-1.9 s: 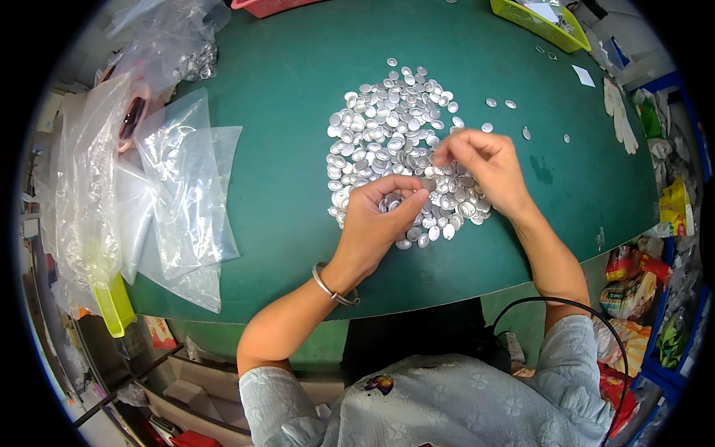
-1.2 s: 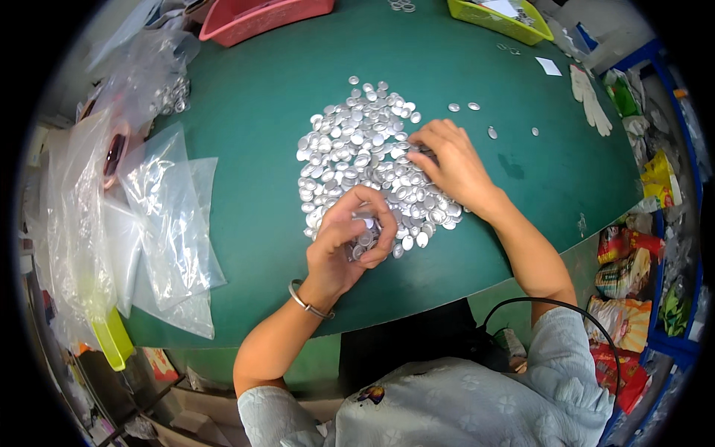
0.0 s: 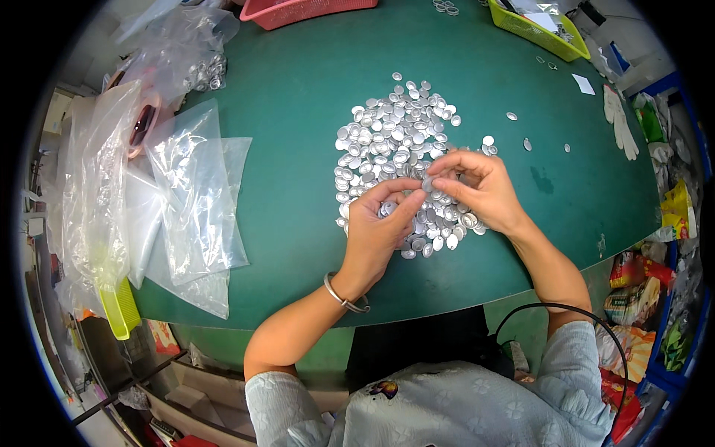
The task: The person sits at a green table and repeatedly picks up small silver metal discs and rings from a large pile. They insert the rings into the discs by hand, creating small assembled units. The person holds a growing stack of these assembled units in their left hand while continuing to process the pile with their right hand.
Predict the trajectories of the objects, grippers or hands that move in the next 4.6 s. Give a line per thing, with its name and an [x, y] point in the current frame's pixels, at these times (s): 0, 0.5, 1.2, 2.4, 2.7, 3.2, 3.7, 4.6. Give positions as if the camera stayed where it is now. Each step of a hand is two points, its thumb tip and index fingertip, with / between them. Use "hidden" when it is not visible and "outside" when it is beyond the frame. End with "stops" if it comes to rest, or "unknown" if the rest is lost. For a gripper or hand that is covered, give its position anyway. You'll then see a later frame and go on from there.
handful of assembled silver discs: [388, 208] [377, 199] [370, 196] [379, 200] [385, 201] stops
silver oval disc: hidden hidden hidden [419, 158] [415, 180] [417, 182] [415, 183] [422, 184]
left hand: [418, 196]/[418, 188] [406, 184]/[409, 181] [396, 178]/[399, 168] [404, 186]/[410, 181] [414, 193]/[411, 181] stops
right hand: [435, 185]/[428, 173] [425, 177]/[423, 173] [402, 158]/[392, 127] [426, 171]/[426, 164] [422, 186]/[419, 179] [424, 187]/[422, 179] [423, 189]/[421, 179] [433, 184]/[426, 185]

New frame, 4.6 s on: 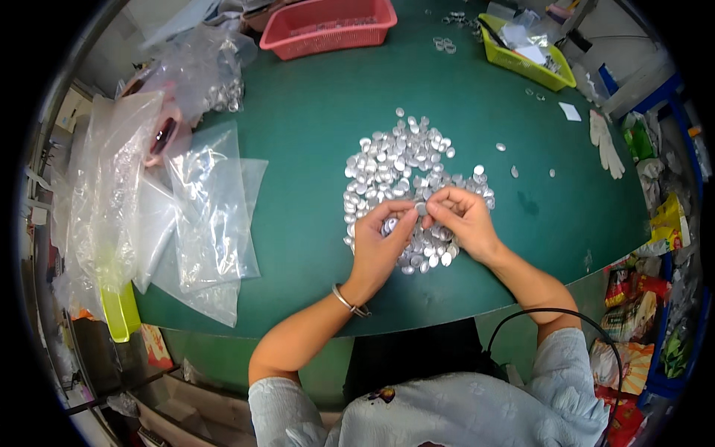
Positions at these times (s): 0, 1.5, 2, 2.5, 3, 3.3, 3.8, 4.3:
handful of assembled silver discs: [389, 226] [392, 233] [392, 223] [399, 246] [389, 222] [389, 221] [389, 224] [387, 231]
silver oval disc: hidden [429, 192] [428, 199] [417, 221] hidden hidden hidden hidden
silver oval disc: hidden hidden hidden hidden [430, 181] [423, 200] [415, 207] [415, 213]
left hand: [412, 213]/[413, 208] [391, 199]/[405, 215] [416, 213]/[421, 206] [412, 221]/[419, 221] [409, 209]/[421, 204] [414, 212]/[418, 205] [413, 213]/[418, 210] [413, 217]/[418, 217]
right hand: [431, 208]/[425, 209] [433, 195]/[438, 187] [435, 196]/[437, 191] [432, 198]/[425, 186] [437, 187]/[439, 183] [432, 201]/[435, 196] [427, 217]/[428, 207] [424, 220]/[423, 209]

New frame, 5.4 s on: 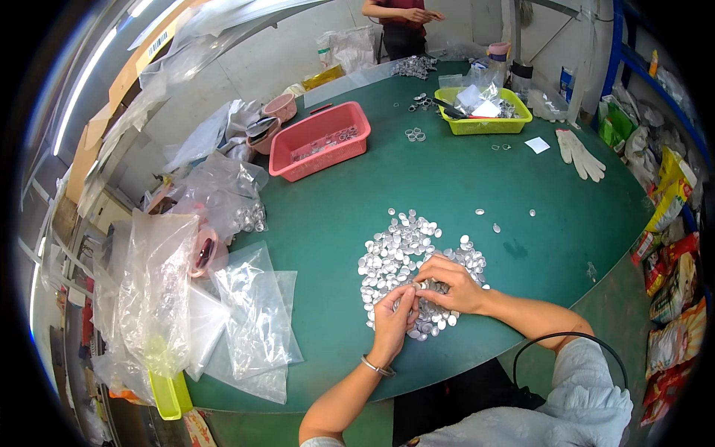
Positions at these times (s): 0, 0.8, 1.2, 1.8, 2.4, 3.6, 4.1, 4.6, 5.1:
handful of assembled silver discs: [399, 306] [397, 306] [393, 305] [350, 272] [217, 365] [386, 290] [394, 290] stops
left hand: [411, 292]/[419, 291] [408, 290]/[418, 293] [387, 286]/[398, 289] [330, 247]/[343, 245] [168, 351]/[195, 334] [395, 273]/[403, 267] [412, 278]/[414, 274] stops
right hand: [421, 296]/[420, 282] [420, 298]/[415, 284] [420, 296]/[417, 279] [408, 291]/[411, 281] [404, 286]/[406, 277] [424, 262]/[424, 258] [422, 274]/[423, 270] [427, 276]/[427, 271] [427, 282]/[425, 276]

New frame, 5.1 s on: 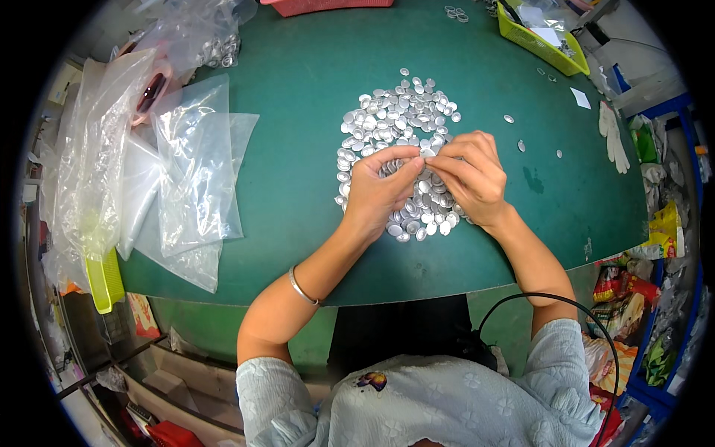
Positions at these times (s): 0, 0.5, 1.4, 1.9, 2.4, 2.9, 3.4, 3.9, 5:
handful of assembled silver discs: [391, 169] [381, 176] [395, 190] [383, 174] [385, 170] [394, 169] [387, 174] [386, 164] [388, 183]
silver oval disc: [427, 154] [388, 159] hidden hidden hidden hidden hidden hidden hidden
silver oval disc: hidden [434, 150] [427, 156] [398, 144] hidden hidden hidden hidden hidden
silver oval disc: hidden hidden hidden [423, 147] [437, 140] [430, 156] hidden hidden hidden
left hand: [420, 162]/[420, 154] [384, 148]/[397, 150] [420, 162]/[432, 168] [393, 146]/[408, 144] [406, 146]/[417, 151] [425, 163]/[425, 161] [388, 141]/[404, 154] [413, 154]/[418, 151] [394, 152]/[406, 160]
right hand: [435, 170]/[438, 161] [438, 160]/[440, 150] [439, 164]/[439, 158] [435, 155]/[431, 141] [440, 141]/[436, 130] [438, 158]/[433, 156] [438, 159]/[438, 146] [436, 148]/[437, 149] [439, 171]/[446, 160]

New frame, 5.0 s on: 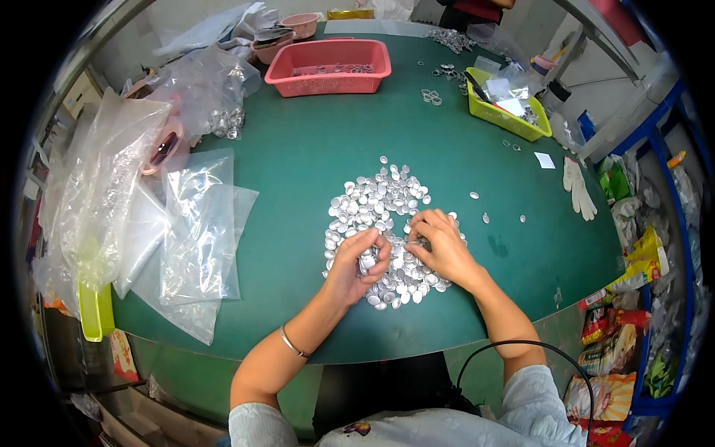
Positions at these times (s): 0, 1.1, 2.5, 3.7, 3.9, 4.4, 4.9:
handful of assembled silver discs: [368, 259] [372, 253] [377, 254] [379, 272] [374, 267] [377, 257] [375, 259]
silver oval disc: hidden hidden hidden hidden [419, 237] [425, 234] [409, 250]
left hand: [372, 234]/[382, 240] [396, 248]/[394, 248] [399, 249]/[397, 241] [389, 247]/[397, 247] [379, 245]/[388, 247] [398, 245]/[405, 243] [400, 251]/[403, 252]
right hand: [412, 247]/[417, 238] [412, 232]/[401, 237] [409, 243]/[407, 244] [409, 250]/[408, 245] [417, 245]/[410, 233] [418, 241]/[413, 229] [405, 254]/[400, 237]

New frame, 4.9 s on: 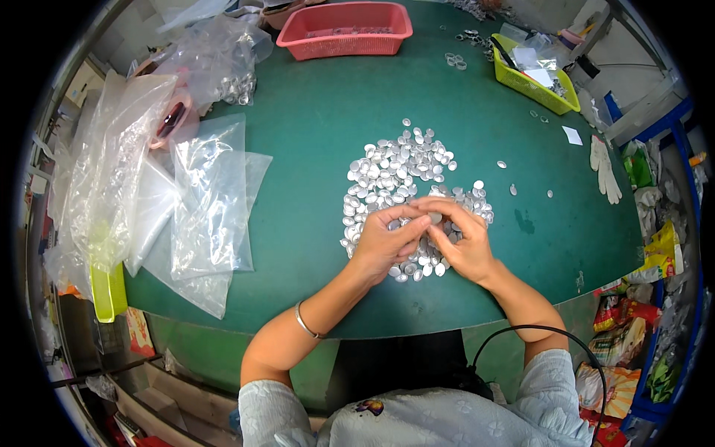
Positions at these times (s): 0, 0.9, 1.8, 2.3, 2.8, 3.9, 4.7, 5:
silver oval disc: hidden hidden [436, 195] [436, 205] [429, 209] hidden hidden hidden
silver oval disc: hidden hidden hidden hidden hidden [437, 187] [426, 204] [426, 209]
left hand: [425, 220]/[428, 220] [417, 212]/[424, 210] [394, 194]/[407, 216] [424, 214]/[427, 212] [421, 212]/[424, 210] [408, 200]/[420, 205] [418, 209]/[420, 210] [419, 207]/[425, 220]
right hand: [430, 223]/[425, 204] [435, 217]/[433, 210] [442, 204]/[445, 192] [443, 199]/[438, 198] [436, 209]/[438, 206] [441, 196]/[438, 186] [434, 208]/[433, 201] [434, 213]/[433, 210]

